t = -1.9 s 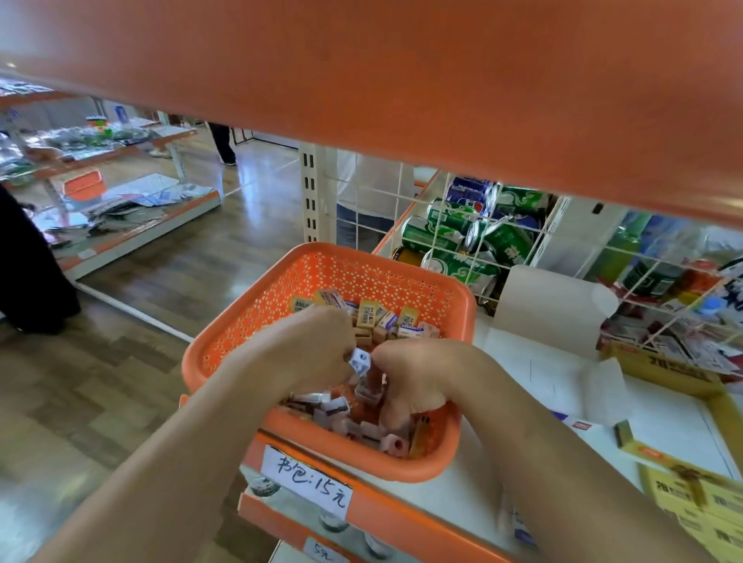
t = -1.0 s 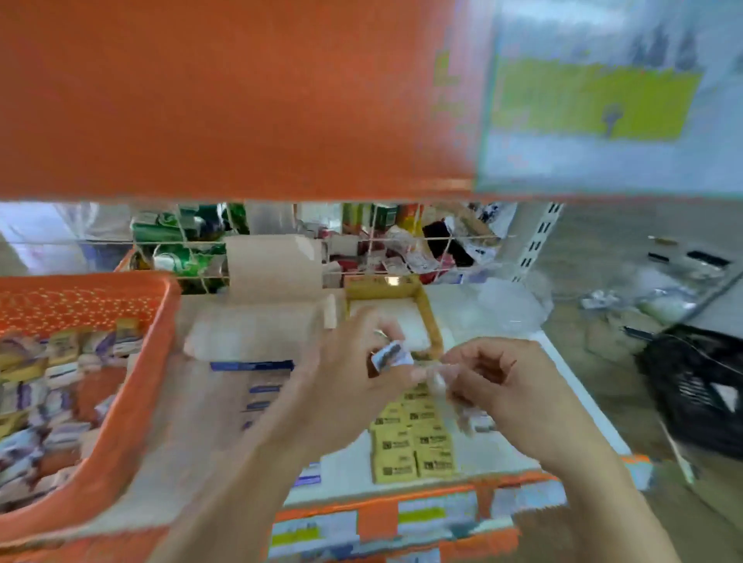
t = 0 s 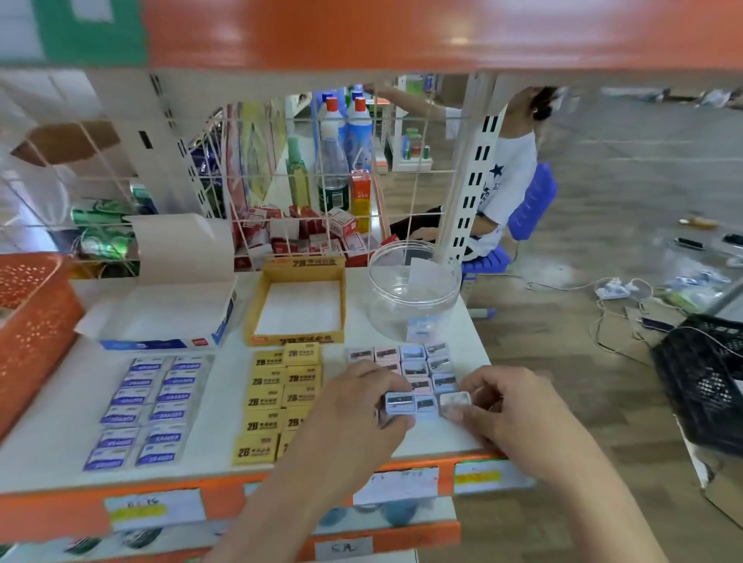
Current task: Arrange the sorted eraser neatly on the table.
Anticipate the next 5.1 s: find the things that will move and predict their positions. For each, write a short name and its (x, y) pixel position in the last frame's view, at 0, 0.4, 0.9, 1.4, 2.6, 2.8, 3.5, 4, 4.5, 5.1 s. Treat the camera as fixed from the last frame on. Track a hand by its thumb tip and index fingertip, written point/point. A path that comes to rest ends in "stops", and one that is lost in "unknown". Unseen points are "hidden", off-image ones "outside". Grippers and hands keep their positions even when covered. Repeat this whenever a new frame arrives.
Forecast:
light blue pencil sharpener: (399, 404) (398, 406) (386, 407) (386, 411) (366, 432) stops
yellow 2B eraser: hidden hidden hidden hidden hidden hidden hidden outside outside (220, 346)
light blue pencil sharpener: hidden hidden hidden hidden hidden hidden hidden hidden outside (279, 356)
left hand: (419, 409)/(421, 384) (415, 410)/(416, 386) (402, 408)/(402, 376) (386, 420)/(393, 385) (214, 395)/(213, 351) (38, 417)/(44, 379) outside outside outside (235, 360)/(226, 344)
right hand: (442, 408)/(456, 401) (458, 428)/(464, 415) (453, 422)/(459, 410) (408, 430)/(390, 399) (253, 376)/(253, 344) (91, 379)/(84, 349) outside outside outside (292, 350)/(286, 350)

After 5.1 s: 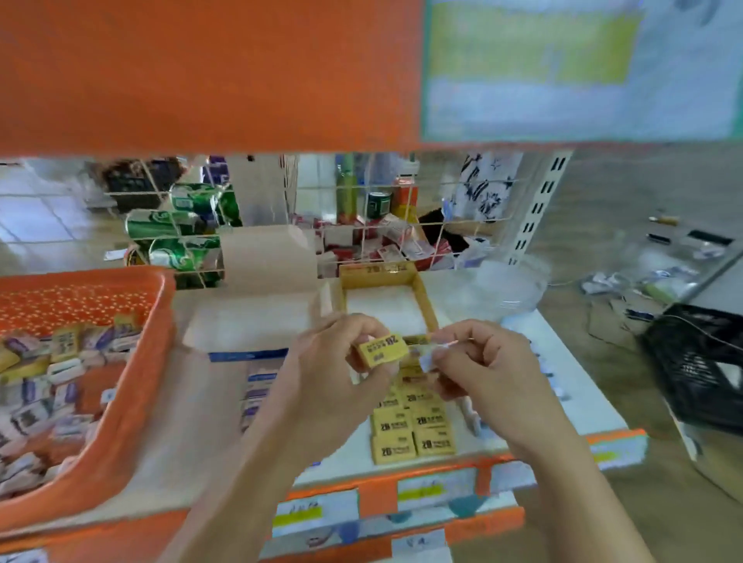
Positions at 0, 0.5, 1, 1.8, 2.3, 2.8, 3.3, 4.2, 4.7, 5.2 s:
yellow 2B eraser: (383, 351) (491, 394) (494, 406) (490, 406) (494, 408) (480, 389) (382, 366) (378, 355) stops
light blue pencil sharpener: (432, 358) (529, 416) (526, 420) (530, 422) (516, 422) (512, 418) stops
left hand: (395, 363)/(395, 349) (501, 401)/(506, 383) (517, 414)/(512, 387) (513, 402)/(501, 374) (515, 406)/(504, 379) (500, 395)/(496, 375) (380, 378)/(373, 347) (384, 343)/(381, 334) (377, 346)/(387, 343) (279, 321)/(287, 305)
right hand: (433, 351)/(434, 351) (522, 388)/(538, 406) (521, 418)/(537, 407) (545, 435)/(551, 422) (516, 431)/(535, 429) (512, 401)/(515, 387) (382, 393)/(400, 382) (421, 351)/(406, 340) (415, 349)/(402, 337) (315, 334)/(306, 307)

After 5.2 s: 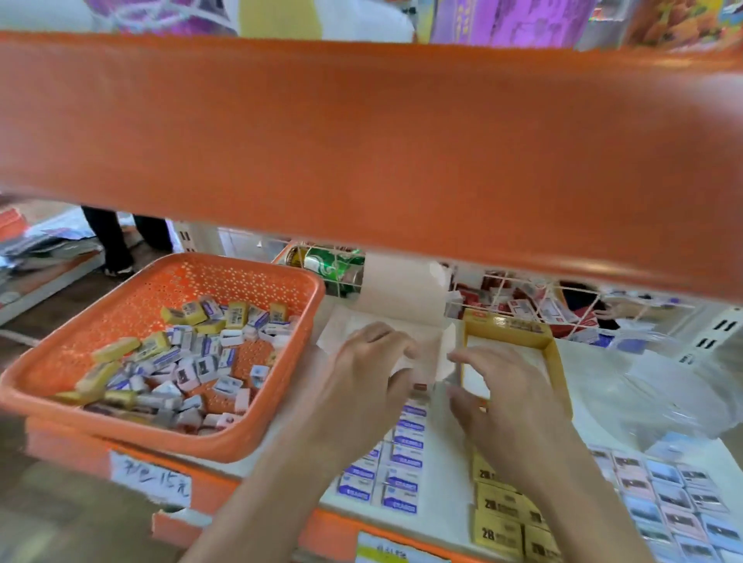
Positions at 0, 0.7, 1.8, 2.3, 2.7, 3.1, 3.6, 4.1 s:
light blue pencil sharpener: hidden hidden (241, 338) (345, 349) (577, 464) outside outside outside
white and blue eraser: hidden hidden hidden hidden (534, 436) (643, 527) (662, 545) (653, 537)
left hand: (414, 357)/(424, 343) (201, 398)/(210, 401) (183, 385)/(195, 386) (294, 316)/(305, 318) (532, 453)/(559, 423) (661, 536)/(691, 533) (684, 542)/(689, 508) (663, 535)/(679, 517)
right hand: (443, 380)/(438, 348) (241, 368)/(240, 370) (240, 332)/(227, 325) (336, 357)/(335, 350) (586, 437)/(577, 466) outside/(724, 558) outside outside

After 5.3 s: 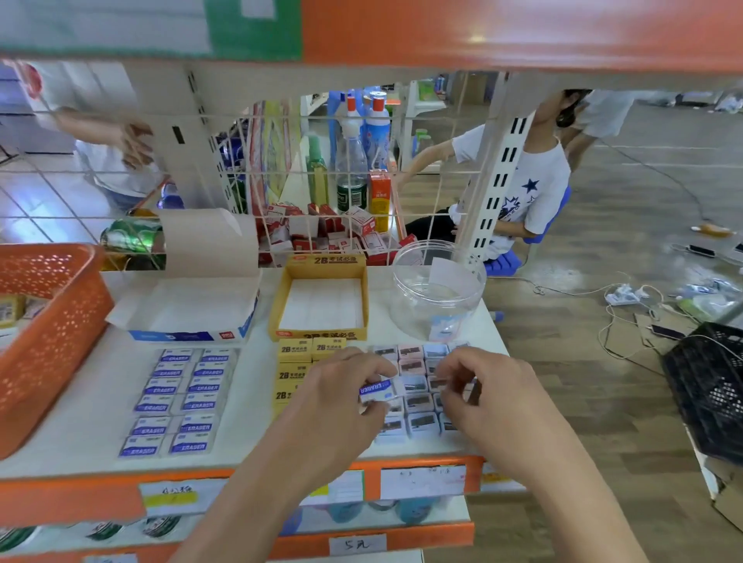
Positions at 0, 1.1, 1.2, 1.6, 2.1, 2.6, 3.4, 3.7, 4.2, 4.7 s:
white and blue eraser: (378, 389) (131, 393) (128, 388) (123, 416) (133, 407) (124, 401) hidden hidden hidden hidden
pink pencil sharpener: hidden hidden hidden hidden hidden hidden hidden hidden outside (145, 355)
white and blue eraser: hidden hidden hidden hidden hidden hidden hidden hidden outside (217, 326)
left hand: (387, 398)/(402, 373) (156, 420)/(139, 373) (154, 411)/(131, 383) (125, 402)/(112, 403) (138, 408)/(116, 411) (137, 393)/(119, 380) outside outside outside (145, 372)/(173, 341)
right hand: (442, 392)/(431, 384) (157, 397)/(142, 387) (136, 417)/(122, 387) (151, 422)/(130, 409) (181, 412)/(188, 398) (186, 385)/(186, 382) (8, 343)/(7, 338) outside outside (221, 336)/(208, 325)

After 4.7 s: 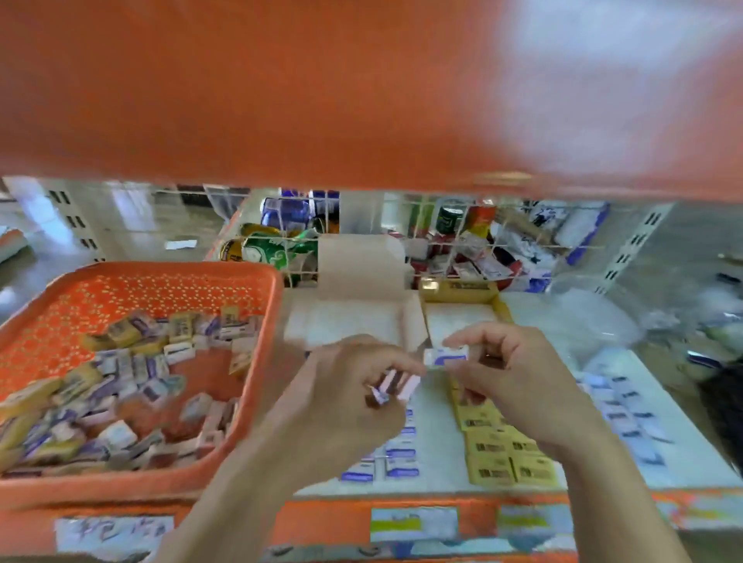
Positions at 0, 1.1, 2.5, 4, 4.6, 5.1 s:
pink pencil sharpener: (399, 384) (683, 457) hidden hidden hidden hidden
white and blue eraser: (446, 356) (695, 408) (563, 395) hidden hidden hidden
left hand: (397, 401)/(434, 373) (709, 458)/(696, 427) (558, 403)/(560, 387) (368, 364)/(361, 316) (138, 404)/(158, 373) (180, 351)/(174, 343)
right hand: (444, 366)/(443, 356) (697, 416)/(703, 402) (564, 399)/(562, 386) (387, 384)/(397, 378) (189, 387)/(189, 367) (214, 349)/(211, 340)

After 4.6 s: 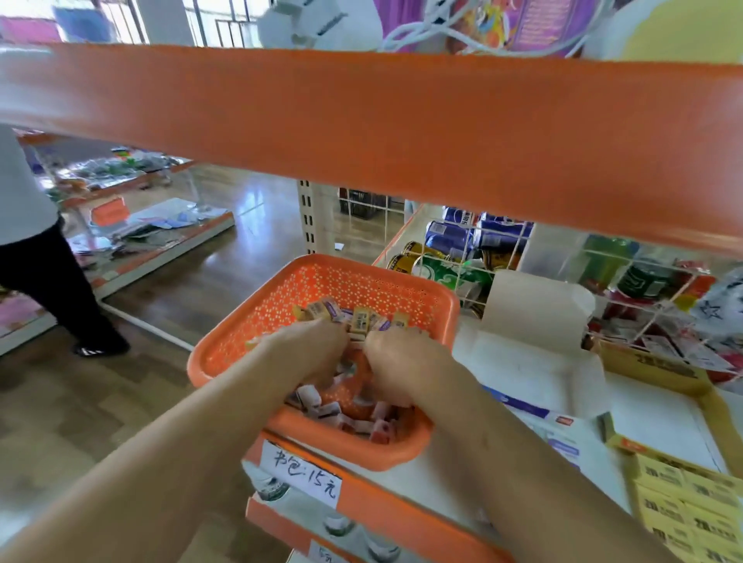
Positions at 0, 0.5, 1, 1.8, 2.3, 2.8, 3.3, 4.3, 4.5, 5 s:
white pencil sharpener: hidden (373, 339) (694, 475) outside outside outside outside outside outside outside
pale lilac pencil sharpener: hidden (416, 345) outside outside outside outside outside outside outside outside
left hand: (326, 374)/(340, 354) (380, 344)/(377, 336) (713, 490)/(713, 469) outside outside outside outside outside outside outside
right hand: (372, 376)/(373, 358) (414, 352)/(415, 344) outside/(717, 498) outside outside outside outside outside outside outside

